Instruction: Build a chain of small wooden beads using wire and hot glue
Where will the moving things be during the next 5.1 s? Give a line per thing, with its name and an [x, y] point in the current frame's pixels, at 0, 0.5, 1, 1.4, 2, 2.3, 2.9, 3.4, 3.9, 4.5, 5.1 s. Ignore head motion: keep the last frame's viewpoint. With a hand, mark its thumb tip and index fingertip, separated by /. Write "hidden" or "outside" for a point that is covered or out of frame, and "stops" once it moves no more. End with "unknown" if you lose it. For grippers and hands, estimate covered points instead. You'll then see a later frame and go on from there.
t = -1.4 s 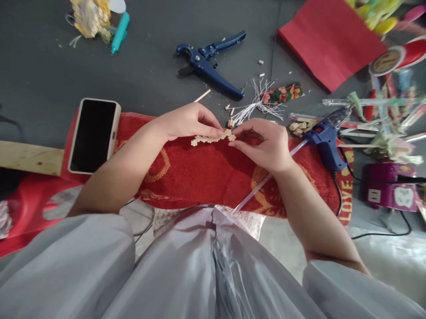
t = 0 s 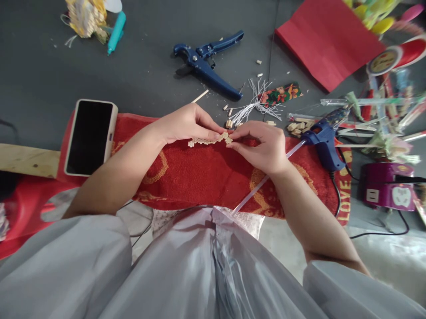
left hand: [222, 140]/[226, 135] [226, 134]/[231, 124] [226, 133]/[230, 123] [226, 134]/[230, 124] [225, 134]/[228, 126] [226, 136]/[228, 127] [225, 138]/[226, 130] stops
right hand: [223, 144]/[230, 143] [229, 136]/[233, 131] [230, 135]/[234, 131] [230, 135]/[235, 132] [228, 137]/[234, 135] [228, 137]/[233, 137] stops

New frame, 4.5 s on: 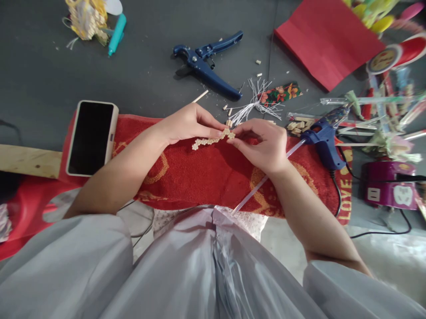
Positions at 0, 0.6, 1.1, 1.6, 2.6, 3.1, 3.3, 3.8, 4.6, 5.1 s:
chain of small wooden beads: [214, 140] [213, 140] [213, 140] [212, 141] [220, 147] stops
left hand: [225, 138]/[227, 130] [224, 137]/[227, 130] [227, 133]/[222, 135] [227, 134]/[221, 136] [239, 135]/[228, 133] [241, 140]/[228, 136] [243, 141]/[226, 136] [246, 139]/[223, 136] [239, 139]/[224, 139] [243, 142]/[224, 139]
right hand: [228, 138]/[231, 138] [228, 139]/[231, 137] [226, 139]/[227, 135] [225, 140]/[227, 137] [246, 134]/[234, 131] [241, 138]/[233, 138] [241, 140]/[233, 139] [241, 138]/[233, 138] [240, 137]/[232, 139] [243, 139]/[236, 140]

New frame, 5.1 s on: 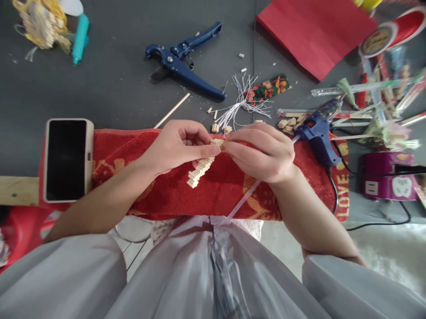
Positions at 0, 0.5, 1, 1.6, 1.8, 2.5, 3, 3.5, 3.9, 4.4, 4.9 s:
chain of small wooden beads: [204, 163] [205, 161] [215, 141] [203, 153] stops
left hand: [227, 154]/[209, 149] [224, 144]/[211, 146] [216, 141]/[215, 143] [198, 119]/[197, 132] [196, 119]/[197, 128] [187, 144]/[189, 145] [180, 156]/[187, 149] [184, 161]/[189, 151] stops
right hand: [229, 148]/[221, 151] [230, 146]/[224, 151] [222, 150]/[217, 135] [220, 154]/[218, 150] [221, 153]/[220, 149] [221, 153]/[213, 147] [223, 153]/[214, 147] [221, 155]/[216, 148] stops

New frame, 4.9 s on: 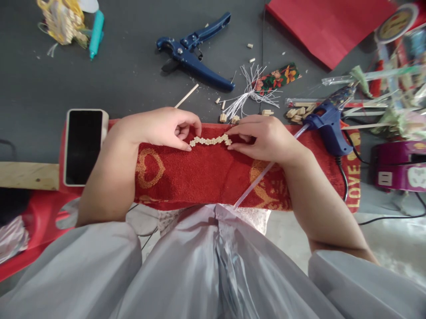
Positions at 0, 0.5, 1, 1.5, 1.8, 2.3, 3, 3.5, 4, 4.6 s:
chain of small wooden beads: [210, 142] [211, 142] [210, 142] [211, 142] [211, 143] [218, 138] [224, 138] [225, 133] [224, 118] [217, 135]
left hand: [190, 148]/[195, 139] [191, 148]/[194, 139] [190, 148]/[195, 140] [186, 147]/[194, 139] [191, 147]/[196, 139] [199, 146]/[205, 133] [207, 149]/[209, 135] [207, 141]/[212, 127] [204, 123]/[210, 108] [198, 142]/[198, 134]
right hand: [228, 144]/[224, 141] [229, 144]/[224, 141] [229, 145]/[226, 141] [229, 145]/[220, 138] [230, 144]/[221, 141] [233, 149]/[230, 138] [243, 152]/[235, 138] [242, 146]/[236, 132] [240, 134]/[236, 117] [237, 135]/[231, 134]

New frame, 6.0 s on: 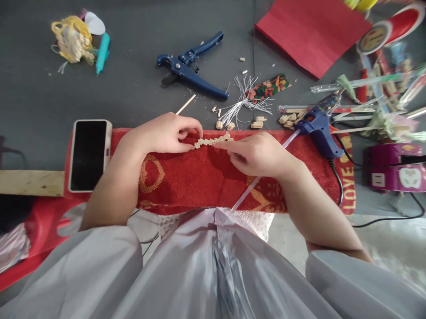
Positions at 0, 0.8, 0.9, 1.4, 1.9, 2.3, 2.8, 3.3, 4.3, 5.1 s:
right hand: [235, 151]/[213, 146] [225, 153]/[206, 141] [223, 153]/[205, 140] [220, 159]/[198, 149] [242, 145]/[219, 142] [247, 138]/[229, 133] [250, 139]/[232, 138] [248, 140]/[233, 140] [249, 140]/[234, 140] [237, 144]/[230, 131]

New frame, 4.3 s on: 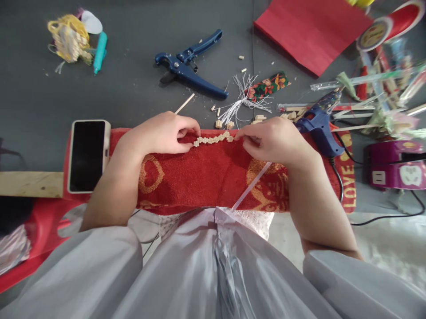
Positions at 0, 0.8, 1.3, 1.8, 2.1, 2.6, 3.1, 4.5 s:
right hand: [248, 139]/[233, 139] [237, 143]/[229, 130] [231, 142]/[223, 133] [231, 141]/[224, 138] [232, 141]/[222, 133] [235, 142]/[224, 133] [237, 141]/[228, 133] [235, 141]/[225, 132]

